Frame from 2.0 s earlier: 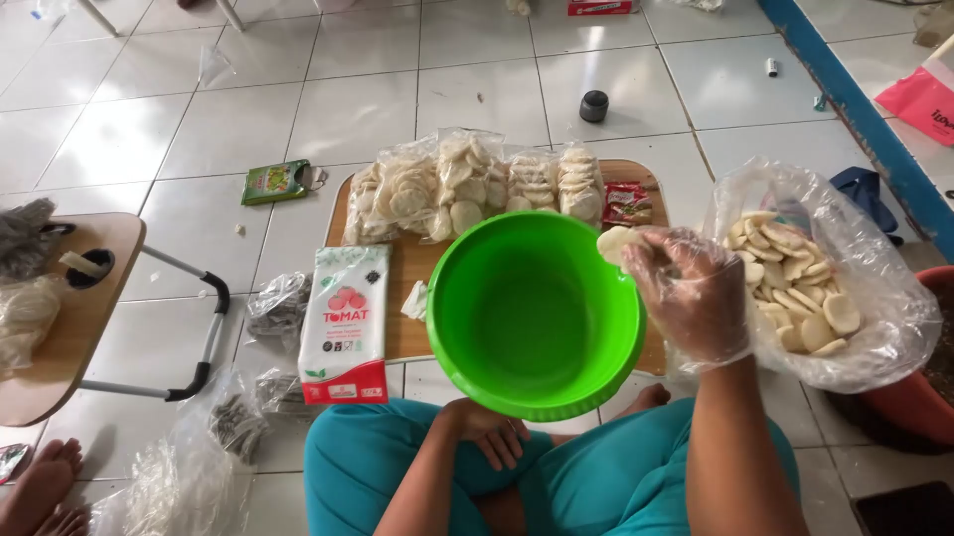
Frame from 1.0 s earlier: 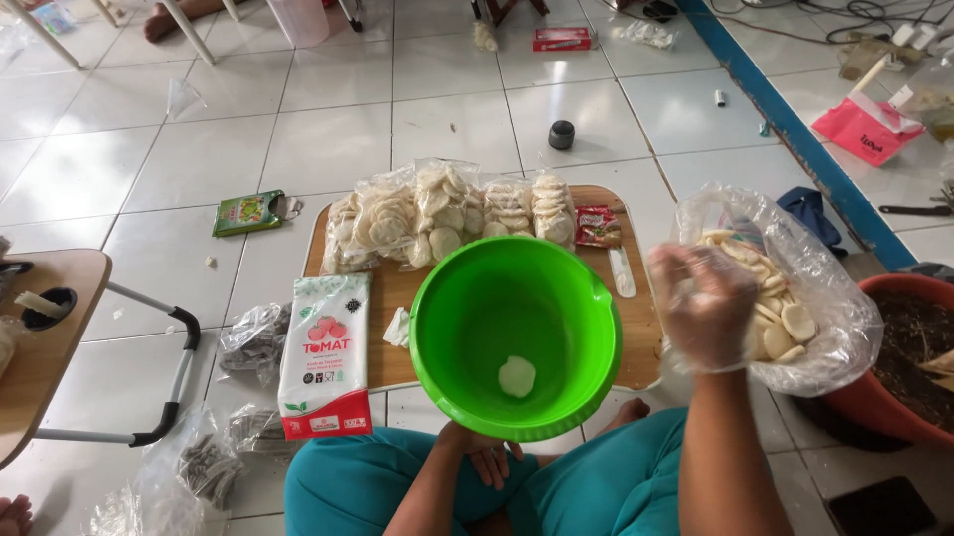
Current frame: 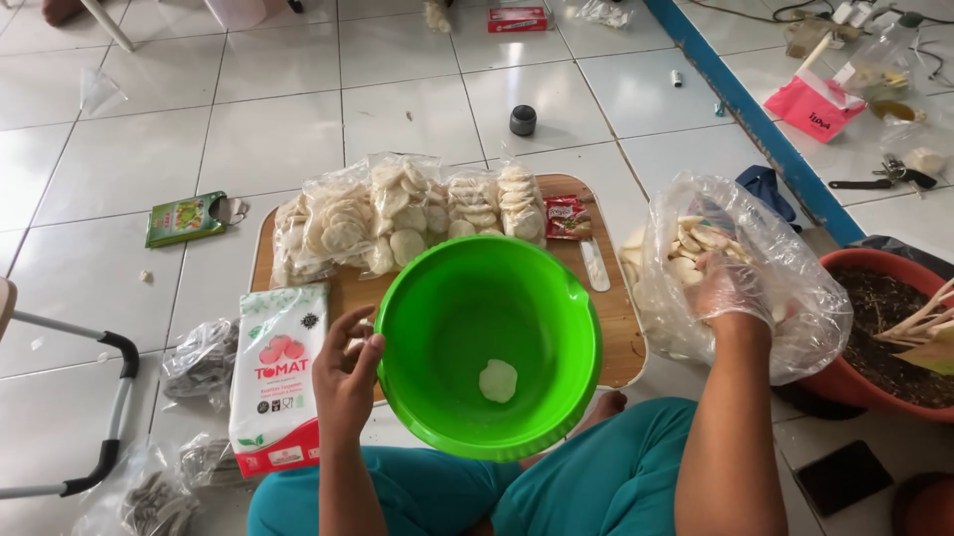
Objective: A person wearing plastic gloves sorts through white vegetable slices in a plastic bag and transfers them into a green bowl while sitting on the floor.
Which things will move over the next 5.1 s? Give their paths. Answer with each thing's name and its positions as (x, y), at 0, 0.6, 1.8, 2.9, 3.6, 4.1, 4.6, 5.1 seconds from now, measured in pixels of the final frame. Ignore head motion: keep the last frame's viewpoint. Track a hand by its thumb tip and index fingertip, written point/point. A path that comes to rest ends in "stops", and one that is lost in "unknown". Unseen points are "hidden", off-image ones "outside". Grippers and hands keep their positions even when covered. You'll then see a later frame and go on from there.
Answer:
green plastic bowl: (487, 345) (482, 338) (480, 339) (473, 340) (479, 337) (479, 336) (476, 333) (470, 336)
white vegetable slice: hidden hidden (729, 245) (491, 334) stops
white vegetable slice: hidden hidden hidden hidden hidden hidden (713, 233) (508, 311)
left hand: (379, 339)/(374, 312) (388, 340)/(372, 303) (385, 338)/(368, 300) (377, 332)/(361, 372) (378, 333)/(372, 369) (377, 333)/(377, 368) (378, 333)/(364, 373) (376, 337)/(372, 375)
right hand: (692, 289)/(695, 270) (705, 289)/(698, 265) (736, 240)/(728, 227) (584, 273)/(572, 268) (693, 280)/(703, 276) (678, 274)/(686, 258) (738, 238)/(732, 229) (528, 304)/(515, 281)

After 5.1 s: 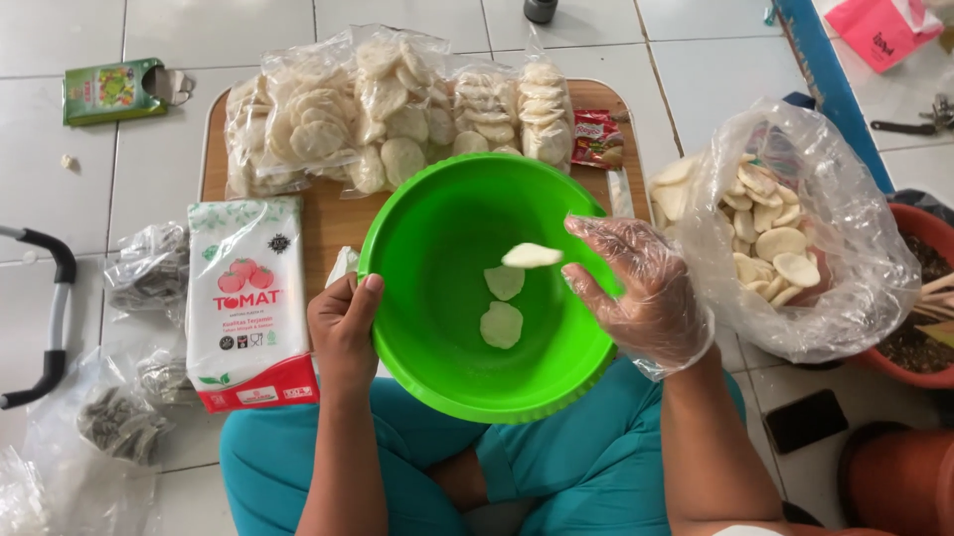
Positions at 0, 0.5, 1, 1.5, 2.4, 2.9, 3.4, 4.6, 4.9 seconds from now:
white vegetable slice: (532, 256) (469, 248) stops
right hand: (574, 261)/(564, 231) (550, 266)/(532, 246) (545, 262)/(529, 246) (546, 262)/(529, 248) (544, 264)/(528, 251) (548, 266)/(535, 253) (775, 200)/(765, 192) (749, 249)/(744, 233) (755, 264)/(755, 252)

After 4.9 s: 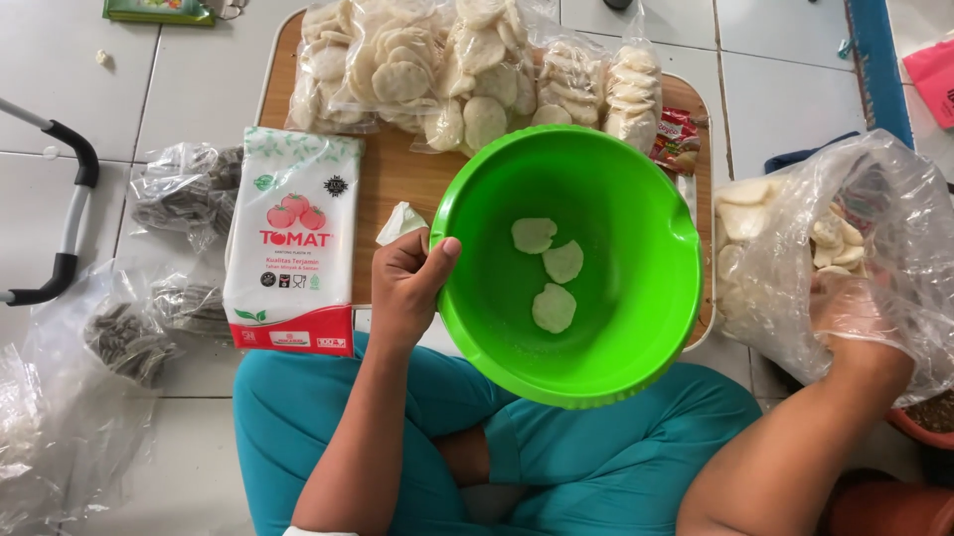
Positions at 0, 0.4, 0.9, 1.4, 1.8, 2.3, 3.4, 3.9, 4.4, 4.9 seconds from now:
white vegetable slice: hidden (899, 226) (604, 259) (536, 288) stops
white vegetable slice: hidden hidden hidden hidden hidden hidden (855, 236) (579, 257) (494, 276) (494, 276)
right hand: (804, 298)/(806, 286) (926, 236)/(939, 221) (650, 275)/(656, 262) (616, 274)/(612, 265) (680, 266)/(679, 256) (834, 253)/(864, 241) (857, 233)/(866, 239) (649, 282)/(665, 235) (640, 277)/(638, 255) (886, 247)/(870, 235)

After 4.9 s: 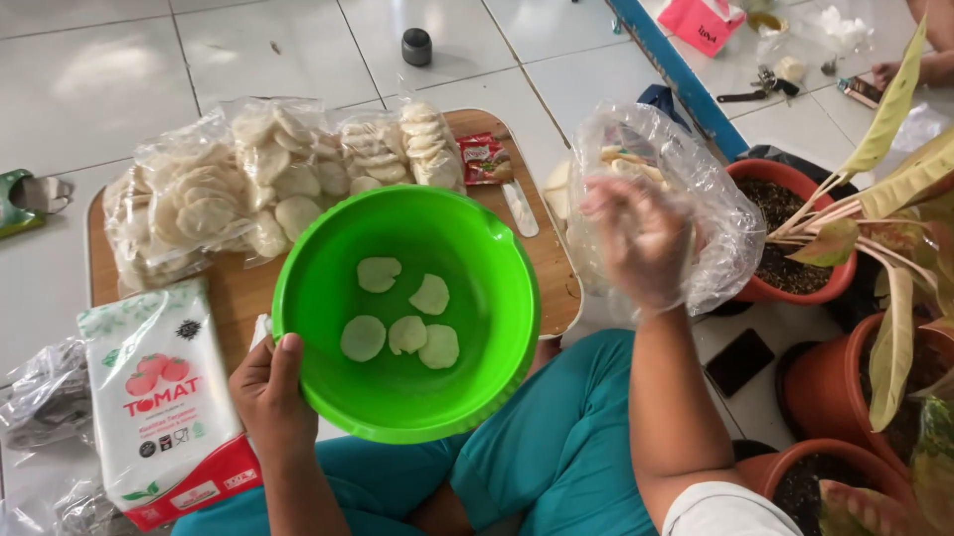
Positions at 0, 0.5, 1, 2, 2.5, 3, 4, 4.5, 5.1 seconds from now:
white vegetable slice: hidden hidden hidden hidden hidden hidden hidden (635, 176) (513, 244)
left hand: (290, 338)/(301, 375) (294, 331)/(296, 373) (295, 332)/(303, 375) (291, 337)/(299, 379) (293, 337)/(301, 379) (290, 342)/(299, 376) (291, 343)/(287, 388) (291, 342)/(287, 389) (282, 342)/(275, 389)
right hand: (607, 185)/(594, 180) (615, 201)/(630, 161) (630, 173)/(634, 172) (439, 290)/(422, 272) (446, 289)/(432, 278) (556, 217)/(550, 188) (610, 211)/(621, 181) (629, 177)/(636, 178) (485, 262)/(508, 256)

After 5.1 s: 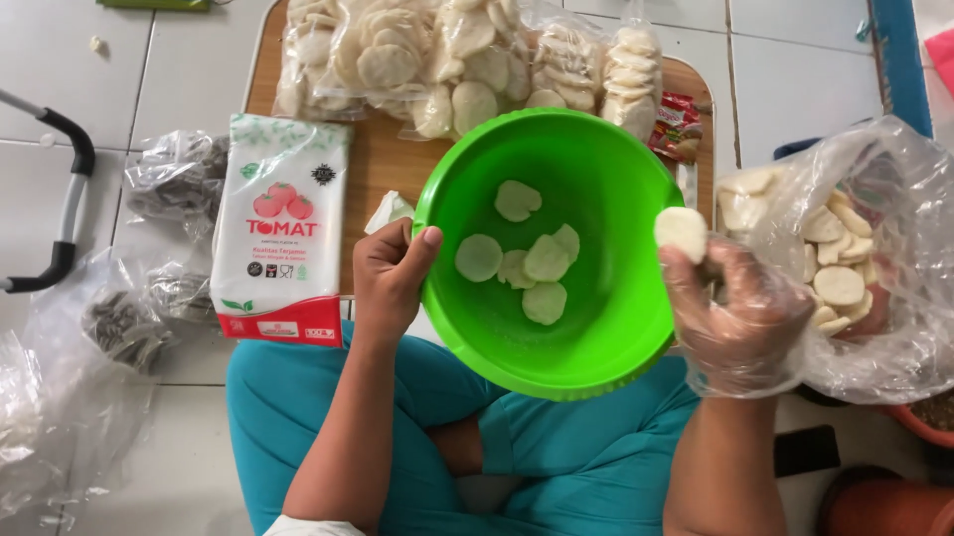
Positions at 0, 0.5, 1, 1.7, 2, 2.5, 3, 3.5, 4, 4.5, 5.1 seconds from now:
white vegetable slice: (680, 234) (522, 202) stops
white vegetable slice: hidden hidden hidden hidden hidden hidden hidden (813, 256) (718, 299) (583, 283) (583, 283)
left hand: (435, 231)/(407, 272) (436, 223)/(424, 262) (437, 224)/(423, 259) (432, 231)/(417, 270) (431, 237)/(407, 281) (415, 239)/(407, 277) (414, 238)/(406, 275) (419, 237)/(411, 273) (428, 234)/(407, 273) (426, 230)/(414, 273) (426, 228)/(414, 271)
right hand: (674, 244)/(702, 248) (588, 250)/(596, 222) (585, 252)/(591, 227) (632, 240)/(631, 233) (897, 226)/(862, 221) (798, 266)/(822, 258) (804, 288)/(810, 262) (836, 254)/(844, 239) (771, 257)/(746, 259) (643, 253)/(631, 244) (625, 253)/(620, 247)

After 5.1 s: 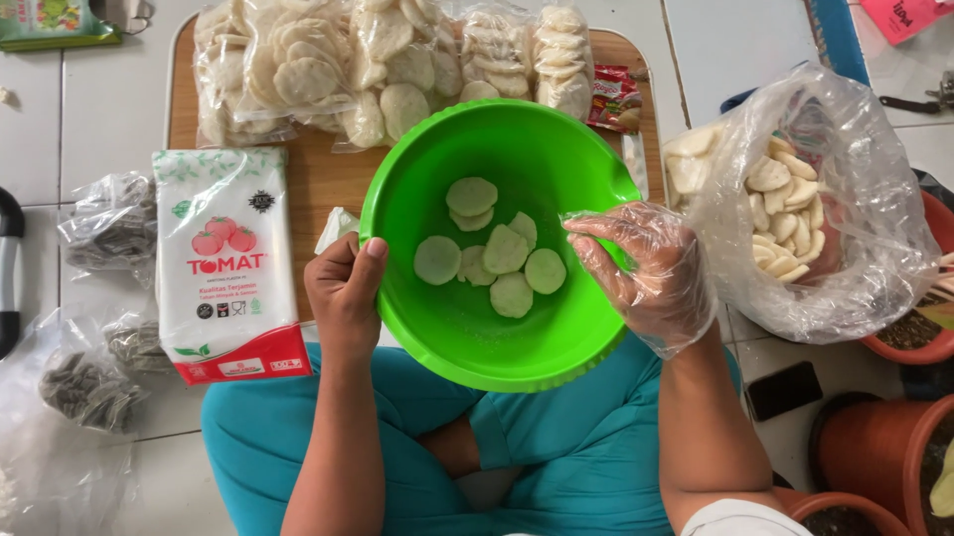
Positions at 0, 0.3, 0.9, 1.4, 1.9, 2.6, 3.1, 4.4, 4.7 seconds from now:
left hand: (375, 241)/(371, 285) (374, 241)/(367, 286) (376, 250)/(371, 292) (380, 245)/(388, 271) (375, 243)/(378, 277) (383, 242)/(389, 280) (373, 245)/(379, 281) stops
right hand: (573, 237)/(568, 231) (579, 234)/(574, 232) (814, 164)/(793, 202) (705, 197)/(726, 189) (688, 195)/(697, 198) (714, 181)/(726, 195) (775, 174)/(769, 177) (551, 201)/(547, 181) (557, 203)/(547, 145)

